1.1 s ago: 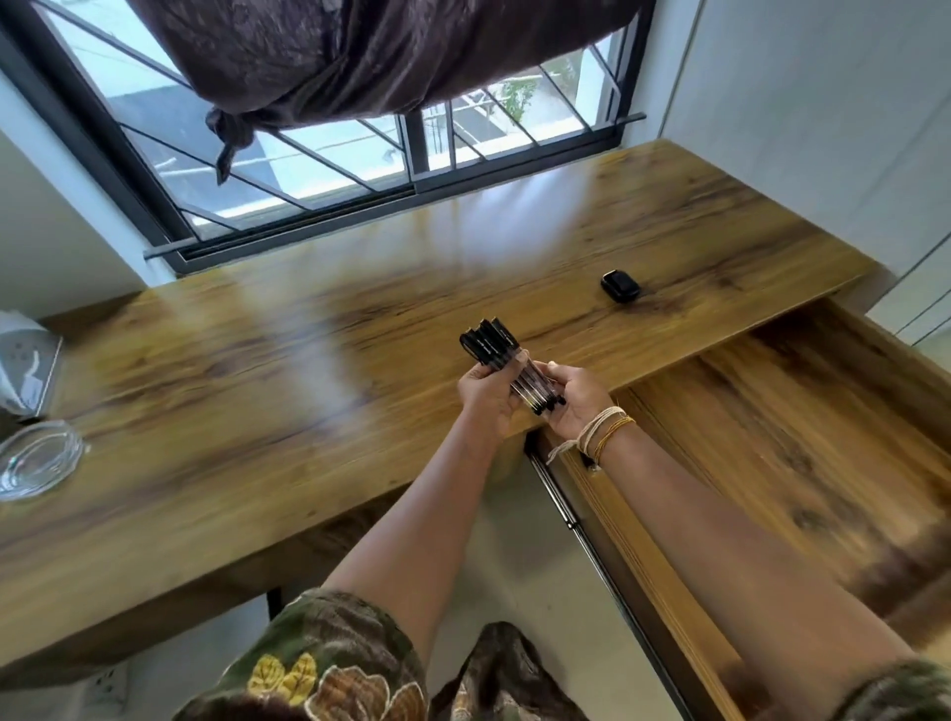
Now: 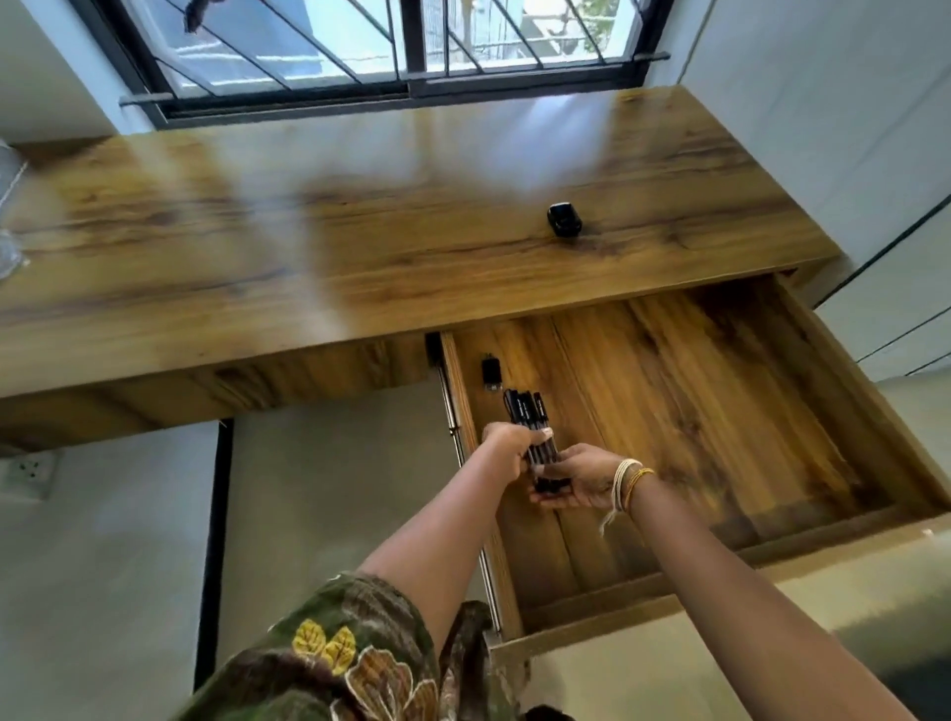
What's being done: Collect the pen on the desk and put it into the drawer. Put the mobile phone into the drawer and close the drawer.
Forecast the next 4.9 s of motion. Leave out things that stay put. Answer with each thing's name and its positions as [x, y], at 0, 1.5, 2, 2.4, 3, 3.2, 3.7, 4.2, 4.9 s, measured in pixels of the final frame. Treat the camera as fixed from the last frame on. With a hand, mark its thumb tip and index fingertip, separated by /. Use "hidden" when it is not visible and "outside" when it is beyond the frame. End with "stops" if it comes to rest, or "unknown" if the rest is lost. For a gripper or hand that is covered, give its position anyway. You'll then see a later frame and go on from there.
small black rounded case: [563, 220] [563, 220] [563, 220] [563, 220] [563, 220] [563, 220] [547, 217] [528, 214] [510, 337]
left hand: [558, 430]/[528, 436] [526, 423]/[502, 419] [453, 338]/[439, 324] [338, 294]/[335, 282] [391, 260]/[383, 247] [443, 265]/[427, 237] [458, 284]/[432, 226] [458, 284]/[434, 231] [440, 387]/[428, 346]
right hand: [538, 474]/[531, 478] [549, 453]/[552, 455] [483, 370]/[488, 371] [389, 299]/[391, 308] [429, 250]/[428, 251] [481, 237]/[482, 231] [525, 213]/[554, 212] [516, 222]/[528, 216] [493, 333]/[515, 333]

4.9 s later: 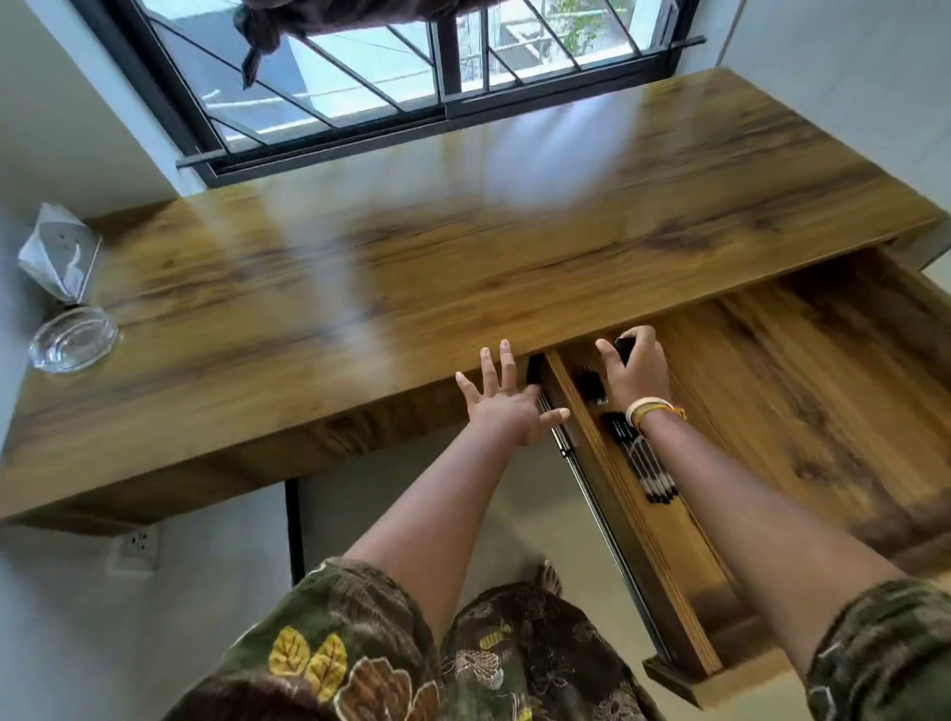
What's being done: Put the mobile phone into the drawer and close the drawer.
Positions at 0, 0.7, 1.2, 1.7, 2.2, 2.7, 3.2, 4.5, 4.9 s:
small black rounded case: [626, 349] [701, 491] [701, 547] stops
wooden drawer: [788, 439] [788, 439] [788, 439] [788, 439] [788, 439] [788, 439] [835, 426] [748, 354] [717, 325]
left hand: [566, 411]/[538, 369] [656, 495]/[588, 447] [679, 597]/[617, 535] [679, 599]/[619, 547] [676, 600]/[618, 548] [679, 599]/[651, 574] [732, 649]/[675, 678] [752, 471]/[728, 478] [695, 383]/[683, 402]
right hand: [606, 348]/[625, 345] [690, 470]/[713, 476] [710, 546]/[704, 531] [711, 532]/[712, 520] [747, 549]/[750, 536] [766, 566]/[778, 585] [854, 654]/[824, 622] [806, 451]/[781, 453] [737, 362]/[730, 373]

